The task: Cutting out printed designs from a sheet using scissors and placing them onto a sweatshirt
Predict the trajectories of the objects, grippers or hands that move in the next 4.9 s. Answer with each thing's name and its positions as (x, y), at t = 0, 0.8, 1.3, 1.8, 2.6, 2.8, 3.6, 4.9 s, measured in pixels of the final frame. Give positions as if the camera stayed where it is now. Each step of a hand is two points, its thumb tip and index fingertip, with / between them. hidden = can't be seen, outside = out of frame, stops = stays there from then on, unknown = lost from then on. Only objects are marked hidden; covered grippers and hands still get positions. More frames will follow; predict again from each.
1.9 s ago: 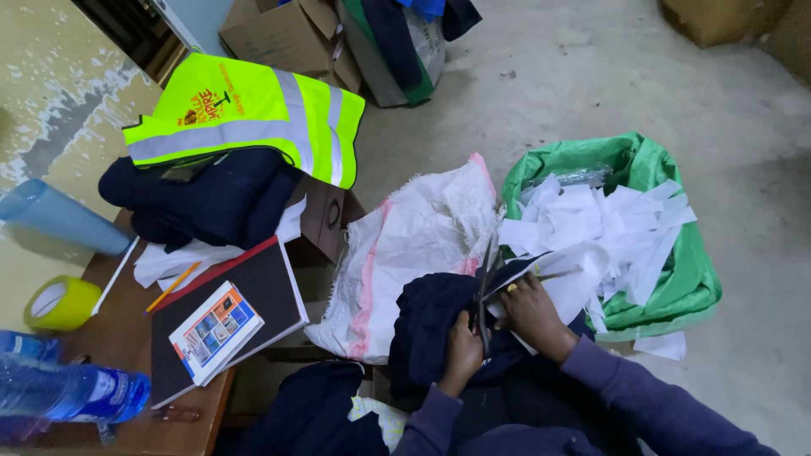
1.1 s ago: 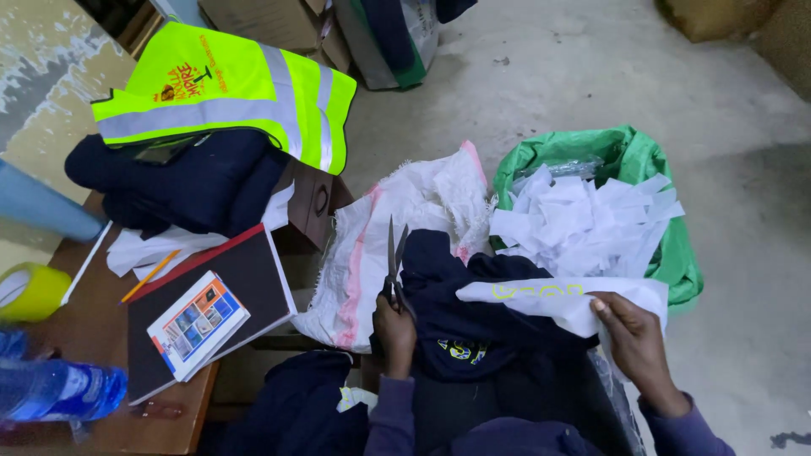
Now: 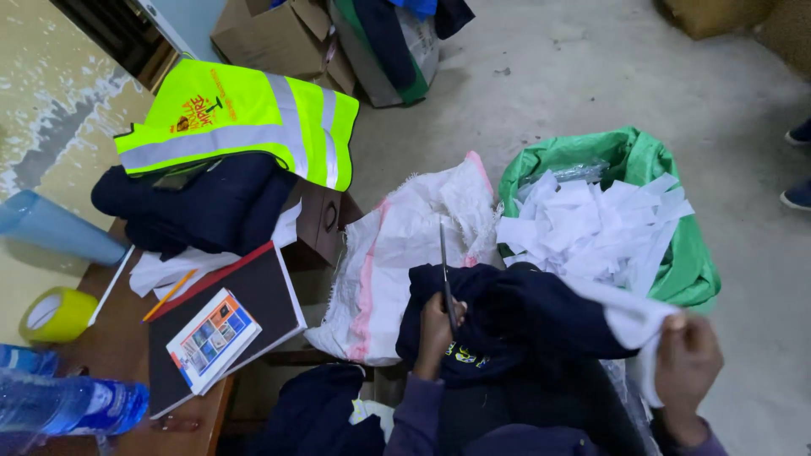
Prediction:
black-handled scissors: (447, 289) (452, 314) (404, 315) (398, 327) (371, 284) (430, 290) (458, 285) (465, 293)
navy garment with white backing sheet: (577, 317) (519, 359) (510, 343) (485, 360) (508, 305) (512, 305) (524, 331) (508, 346)
left hand: (461, 306)/(454, 312) (477, 347)/(456, 339) (415, 328)/(407, 333) (424, 321)/(412, 321) (406, 297)/(397, 302) (455, 311)/(447, 309) (484, 309)/(482, 295) (478, 329)/(474, 323)
right hand: (656, 329)/(650, 330) (524, 339)/(531, 344) (575, 319)/(583, 327) (511, 334)/(513, 321) (569, 269)/(567, 262) (569, 289)/(574, 281) (556, 357)/(548, 342) (524, 339)/(540, 351)

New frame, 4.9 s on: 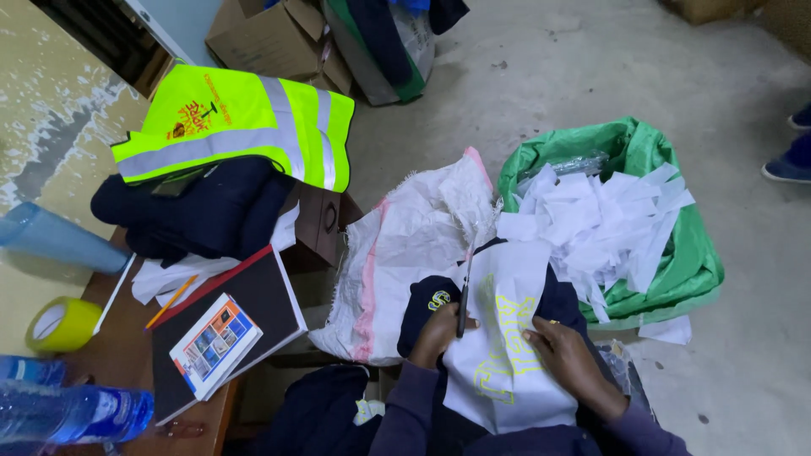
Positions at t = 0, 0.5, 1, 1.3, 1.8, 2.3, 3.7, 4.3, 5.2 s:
black-handled scissors: (465, 289) (470, 281) (459, 293) (457, 289) (424, 286) (447, 312) (552, 290) (504, 284) (469, 264)
navy garment with white backing sheet: (509, 339) (513, 332) (505, 339) (506, 334) (530, 315) (491, 319) (513, 309) (522, 319) (511, 331)
long white backing offcut strips: hidden hidden hidden hidden (442, 316) (450, 314) (531, 307) (583, 332) (552, 255)
left hand: (479, 324)/(475, 318) (461, 314)/(456, 309) (479, 327)/(480, 311) (477, 314)/(472, 312) (424, 312)/(416, 308) (472, 309)/(460, 291) (531, 324)/(526, 312) (529, 309)/(519, 309) (512, 281)/(510, 275)
right hand: (525, 332)/(541, 343) (543, 328)/(552, 333) (534, 335)/(540, 338) (535, 336)/(545, 341) (580, 313)/(595, 333) (514, 328)/(518, 330) (571, 328)/(567, 322) (589, 334)/(570, 327) (549, 280)/(553, 281)

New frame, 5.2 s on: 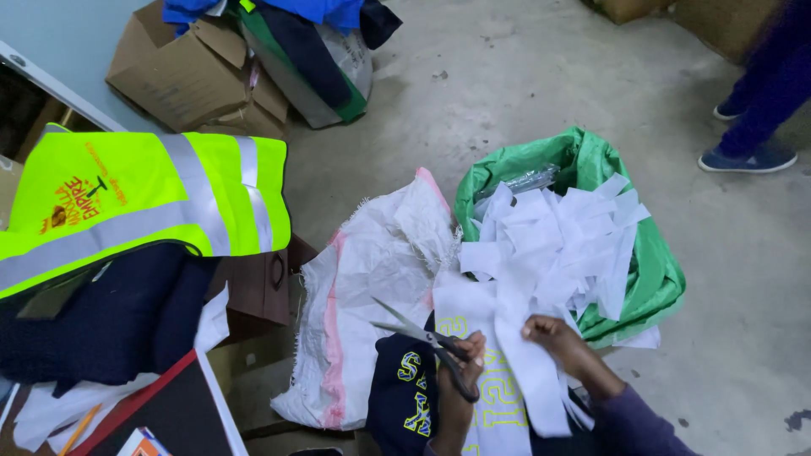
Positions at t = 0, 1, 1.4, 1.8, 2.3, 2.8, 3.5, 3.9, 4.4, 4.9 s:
black-handled scissors: (433, 339) (422, 346) (418, 348) (379, 384) outside (431, 444) outside outside outside outside
navy garment with white backing sheet: (488, 374) (478, 375) (478, 375) (500, 396) (483, 397) (482, 388) (488, 369) (483, 358) (479, 382) (476, 388)
long white backing offcut strips: (526, 348) (528, 253) (545, 245) (545, 245) hidden hidden hidden hidden hidden hidden
right hand: (521, 333)/(526, 335) (522, 298)/(531, 295) (538, 295)/(540, 302) (561, 357)/(529, 325) outside/(493, 453) outside/(484, 435) (503, 398)/(494, 381) (495, 389)/(501, 364) (484, 434)/(494, 392) outside/(479, 416)

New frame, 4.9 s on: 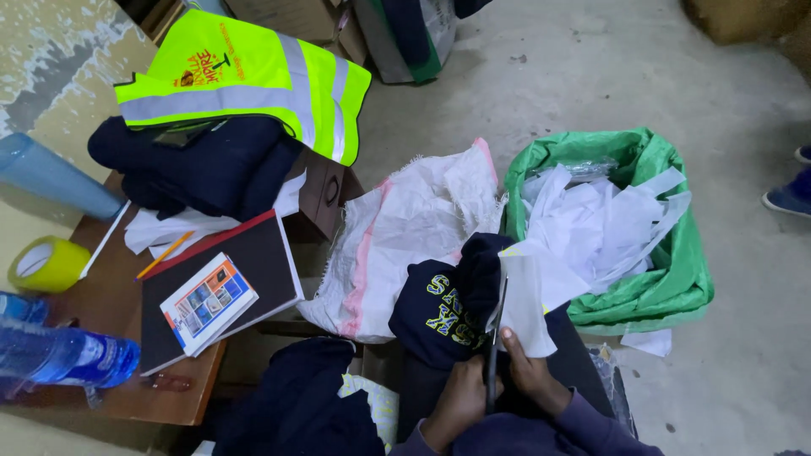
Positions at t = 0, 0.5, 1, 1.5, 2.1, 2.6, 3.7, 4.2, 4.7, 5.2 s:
black-handled scissors: (494, 342) (476, 330) (430, 260) (453, 240) (427, 304) (432, 287) (488, 309) (480, 354) (461, 380) (475, 356)
navy garment with white backing sheet: (513, 289) (520, 288) (524, 326) (548, 296) (492, 311) (505, 299) (524, 298) (518, 282) (520, 286) (522, 297)
short white backing offcut: hidden hidden (583, 333) (598, 257) (493, 273) (542, 359) (517, 391) (541, 362) (528, 361) (503, 375)
left hand: (495, 380)/(489, 376) (492, 368)/(491, 376) (444, 284)/(444, 276) (478, 274)/(467, 264) (456, 337)/(455, 322) (465, 324)/(464, 311) (501, 346)/(494, 334) (469, 401)/(469, 397) (443, 417)/(438, 417) (457, 394)/(447, 392)
right hand: (506, 331)/(513, 305) (493, 348)/(483, 318) (570, 353)/(575, 366) (600, 286)/(593, 279) (537, 310)/(506, 267) (541, 329)/(539, 338) (491, 343)/(495, 347) (536, 307)/(531, 301) (532, 309)/(524, 305) (508, 331)/(498, 323)

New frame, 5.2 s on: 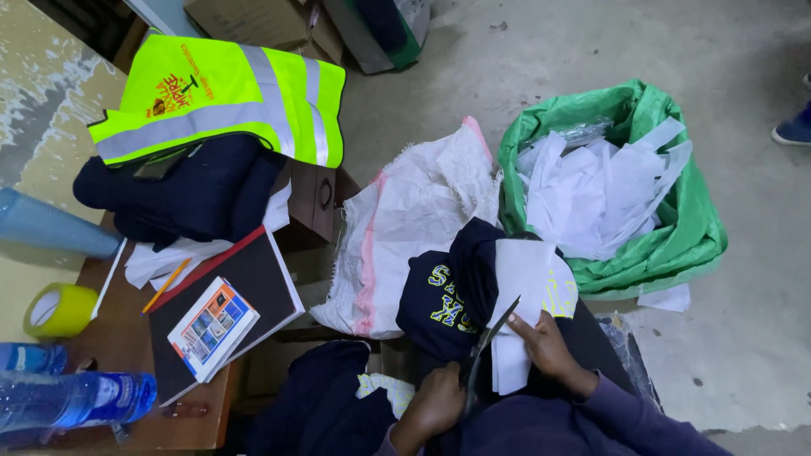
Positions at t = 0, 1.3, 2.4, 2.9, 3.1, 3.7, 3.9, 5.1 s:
black-handled scissors: (482, 345) (473, 309) (342, 263) (281, 425) (334, 365) (289, 438) (278, 421) (488, 299)
navy garment with white backing sheet: (522, 279) (523, 294) (450, 261) (403, 366) (395, 370) outside (314, 448) outside
navy garment with yellow lettering: (438, 304) (438, 304) (438, 304) (438, 304) (438, 304) (448, 310) (453, 305) (471, 324)
short white backing offcut: (509, 361) (509, 380) hidden hidden hidden hidden hidden hidden
left hand: (467, 385)/(458, 383) (482, 357)/(489, 355) (396, 279)/(387, 273) (363, 411)/(350, 390) (383, 388)/(366, 352) outside (282, 453)/(241, 454) (504, 334)/(495, 327)
right hand: (509, 317)/(499, 309) (494, 360)/(482, 352) (517, 261)/(504, 242) (448, 290)/(426, 273) (416, 333)/(400, 330) (462, 359)/(451, 315) (469, 356)/(467, 326) (523, 357)/(512, 343)

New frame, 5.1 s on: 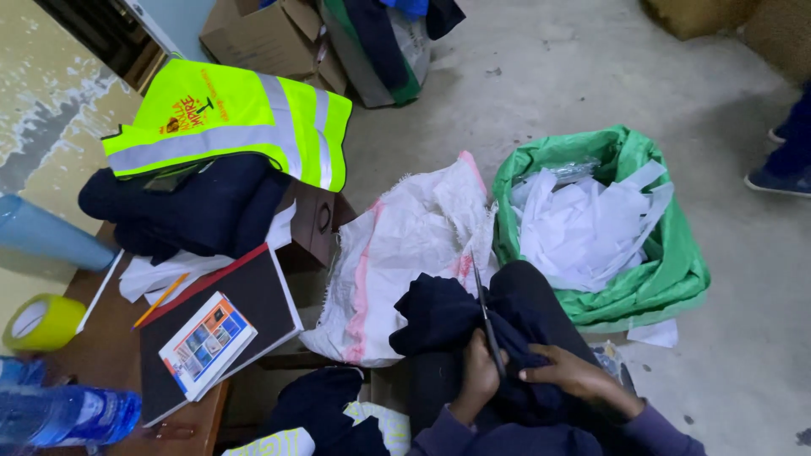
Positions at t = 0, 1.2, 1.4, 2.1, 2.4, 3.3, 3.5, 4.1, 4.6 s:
black-handled scissors: (487, 319) (471, 350) (445, 337) (434, 299) (392, 302) (419, 302) (418, 300) (409, 345) (374, 299)
navy garment with yellow lettering: (475, 336) (475, 343) (476, 345) (489, 370) (473, 338) (471, 350) (469, 344) (494, 345) (480, 339)
left hand: (502, 354)/(494, 346) (491, 373)/(487, 358) (474, 354)/(466, 355) (480, 334)/(474, 317) (442, 327)/(428, 308) (448, 342)/(441, 322) (455, 326)/(442, 325) (457, 374)/(448, 362) (429, 324)/(416, 311)
right hand: (521, 376)/(510, 362) (523, 320)/(486, 337) (512, 336)/(490, 339) (514, 353)/(483, 363) (526, 319)/(486, 332) (464, 386)/(468, 339) (483, 356)/(476, 325) (529, 272)/(533, 289) (498, 323)/(488, 304)

